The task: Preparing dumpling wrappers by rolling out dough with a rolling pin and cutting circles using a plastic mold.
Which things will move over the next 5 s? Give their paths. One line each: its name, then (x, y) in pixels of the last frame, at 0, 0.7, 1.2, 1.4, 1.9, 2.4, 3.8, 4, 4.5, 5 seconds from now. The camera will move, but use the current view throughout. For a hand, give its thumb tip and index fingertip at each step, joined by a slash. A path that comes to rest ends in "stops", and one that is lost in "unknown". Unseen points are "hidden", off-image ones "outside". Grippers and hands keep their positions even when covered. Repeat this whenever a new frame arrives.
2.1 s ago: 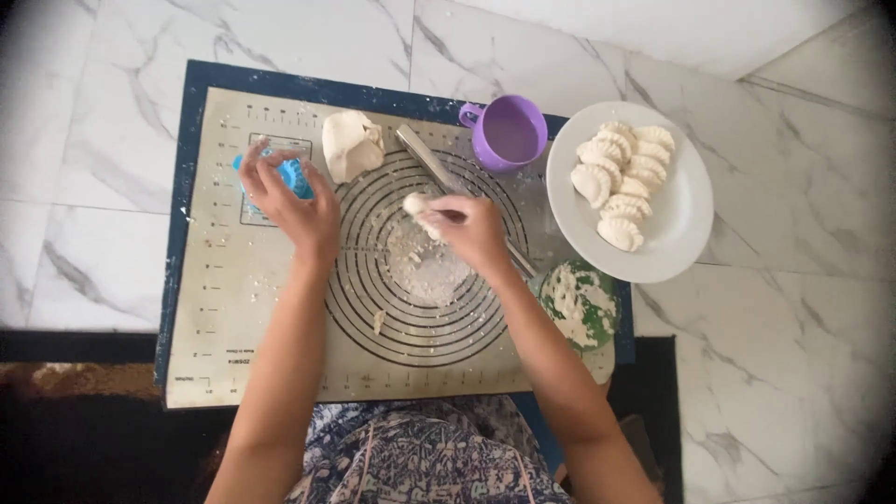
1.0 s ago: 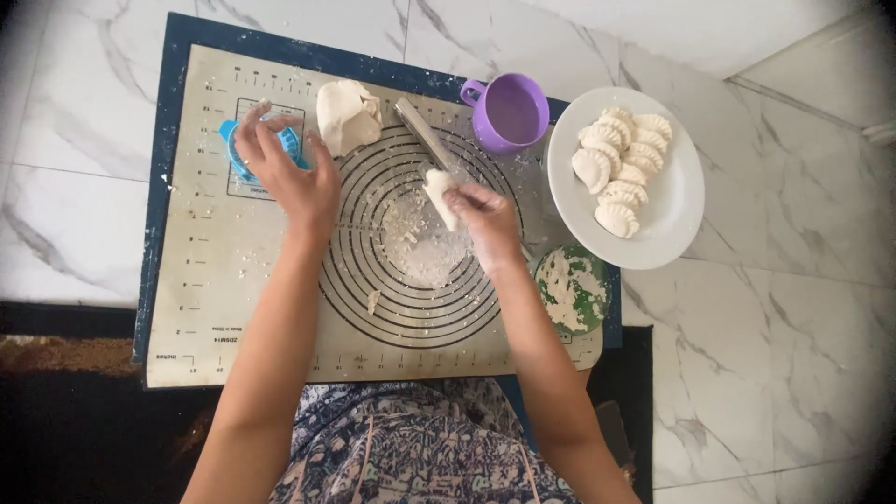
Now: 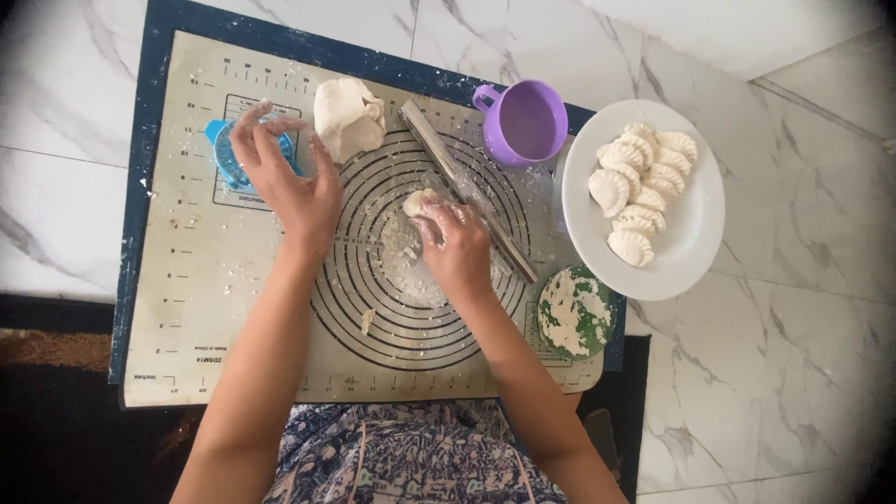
small dough piece: (420, 206) (414, 207) (420, 215) (427, 216) (447, 221) (406, 258) (386, 260) (395, 254) (413, 252) (386, 276)
left hand: (312, 133)/(305, 125) (322, 139)/(315, 132) (323, 155)/(310, 139) (325, 154)/(314, 139) (325, 156)/(314, 143) (326, 155)/(313, 140) (325, 163)/(315, 148) stops
right hand: (421, 223)/(424, 208) (417, 220)/(421, 204) (429, 221)/(432, 211) (437, 229)/(431, 215) (454, 230)/(460, 212) (420, 275)/(416, 260) (393, 261)/(398, 271) (402, 254)/(397, 260) (429, 255)/(426, 241) (401, 280)/(394, 283)

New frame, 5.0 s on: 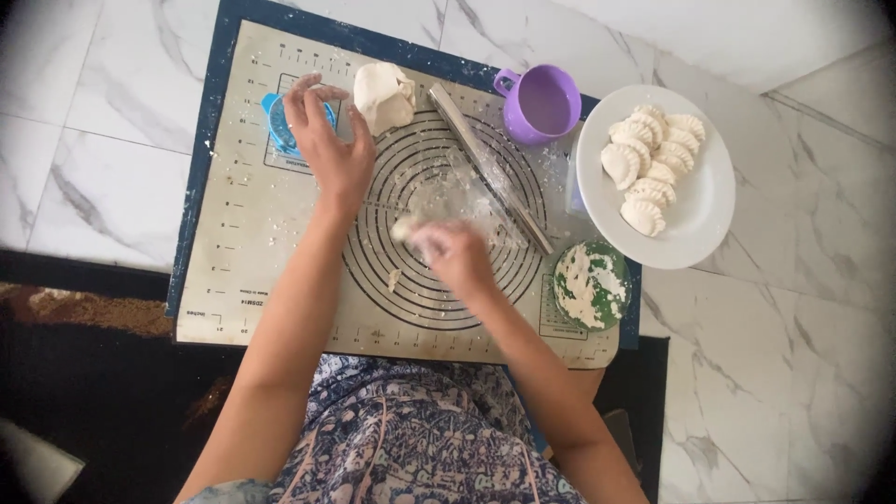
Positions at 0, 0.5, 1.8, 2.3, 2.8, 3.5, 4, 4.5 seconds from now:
small dough piece: (407, 228) (383, 270) (443, 206) (443, 206) (443, 206) (443, 206) (444, 206) (451, 201)
thin knife: (490, 193) (490, 193) (490, 193) (493, 204) (486, 209) (448, 207) (524, 200) (545, 200)
left hand: (352, 112)/(345, 97) (353, 111)/(344, 95) (409, 139)/(411, 124) (410, 137)/(411, 126) (412, 138)/(413, 129) (429, 216)/(423, 155) (439, 235)/(441, 163) (435, 239)/(449, 165)
right hand: (421, 237)/(415, 238) (401, 283)/(389, 277) (492, 226)/(497, 208) (501, 230)/(501, 211) (495, 248)/(497, 228) (466, 255)/(458, 220) (528, 233)/(525, 209) (453, 235)/(457, 181)

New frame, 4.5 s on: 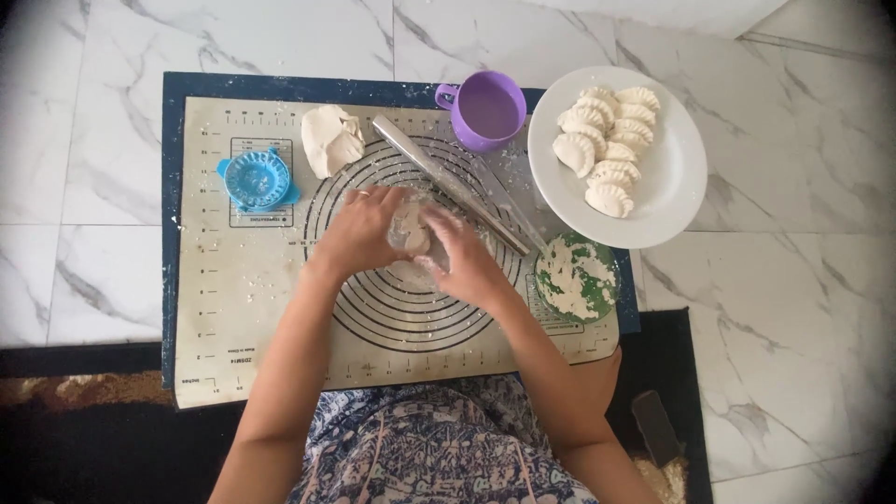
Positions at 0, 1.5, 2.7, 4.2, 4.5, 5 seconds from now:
small dough piece: (410, 230) (411, 213) (411, 202) (416, 238) (419, 229) (416, 219)
left hand: (411, 266)/(410, 193) (398, 227)/(399, 207) (402, 209)/(392, 202) (403, 253)/(404, 217) (397, 242)/(402, 213) (401, 232)/(400, 208)
right hand: (426, 259)/(416, 208) (428, 233)/(412, 205) (428, 215)/(410, 195) (435, 246)/(426, 220) (426, 243)/(425, 219) (427, 236)/(428, 217)

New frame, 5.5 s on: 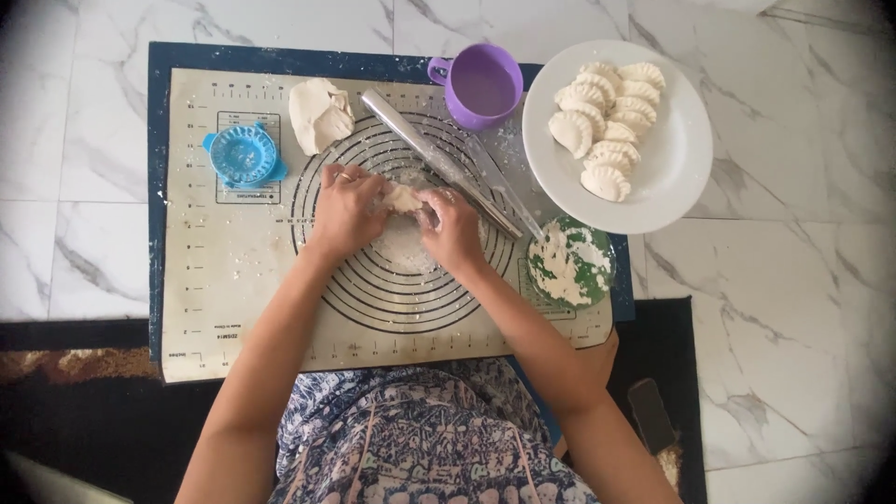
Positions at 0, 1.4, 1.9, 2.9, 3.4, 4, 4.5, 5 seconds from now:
small dough piece: (402, 199) (407, 214) (403, 212) (404, 202) (402, 198) (401, 194) (402, 192) (398, 219)
left hand: (387, 209)/(388, 189) (398, 224)/(389, 195) (409, 240)/(390, 192) (390, 217)/(388, 193) (388, 209)/(385, 196) (389, 205)/(384, 196) (388, 199)/(383, 195) (397, 230)/(387, 197)
right hand: (420, 213)/(416, 198) (429, 246)/(421, 185) (421, 235)/(403, 192) (413, 220)/(404, 185) (416, 211)/(403, 183) (417, 203)/(402, 181) (417, 201)/(403, 180) (419, 235)/(401, 212)

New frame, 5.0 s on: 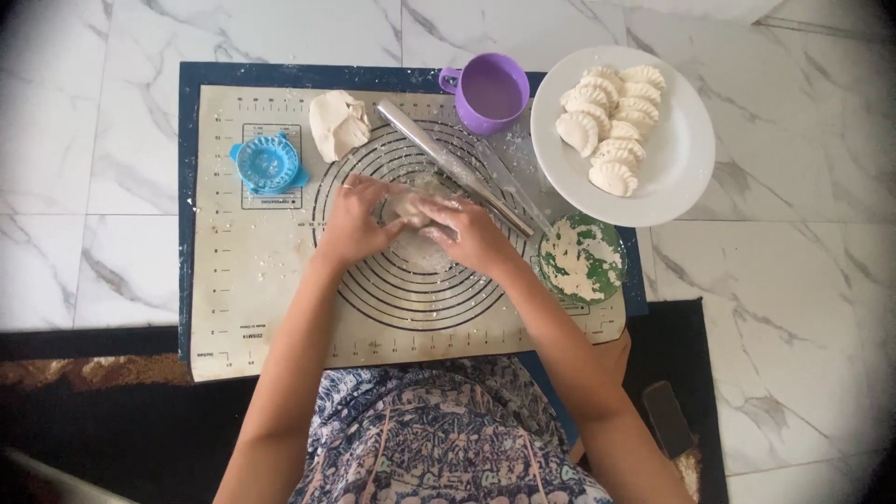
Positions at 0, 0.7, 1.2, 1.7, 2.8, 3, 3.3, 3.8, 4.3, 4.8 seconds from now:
right hand: (432, 227)/(414, 205) (428, 225)/(415, 195) (435, 223)/(419, 201) (435, 217)/(421, 198) (441, 204)/(427, 175) (439, 199)/(421, 172) (430, 199)/(419, 177) (437, 179)/(417, 157) (461, 80)/(479, 90) (487, 108)/(495, 82)

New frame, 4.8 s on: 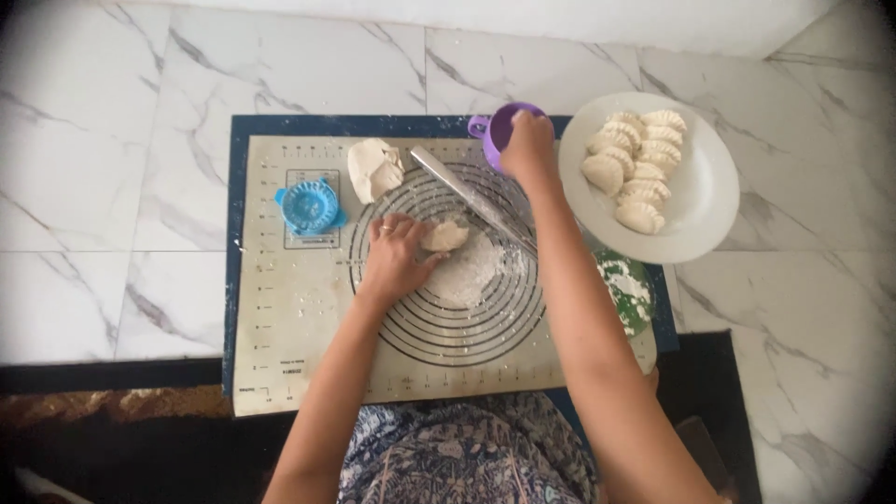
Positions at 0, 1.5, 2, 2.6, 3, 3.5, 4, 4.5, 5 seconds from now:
right hand: (510, 151)/(516, 127) (504, 139)/(507, 132) (509, 105)/(530, 119) (495, 84)/(526, 129) (499, 136)/(500, 135) (502, 145)/(497, 135) (532, 127)/(508, 128) (535, 129)/(516, 111) (510, 113)/(517, 112)

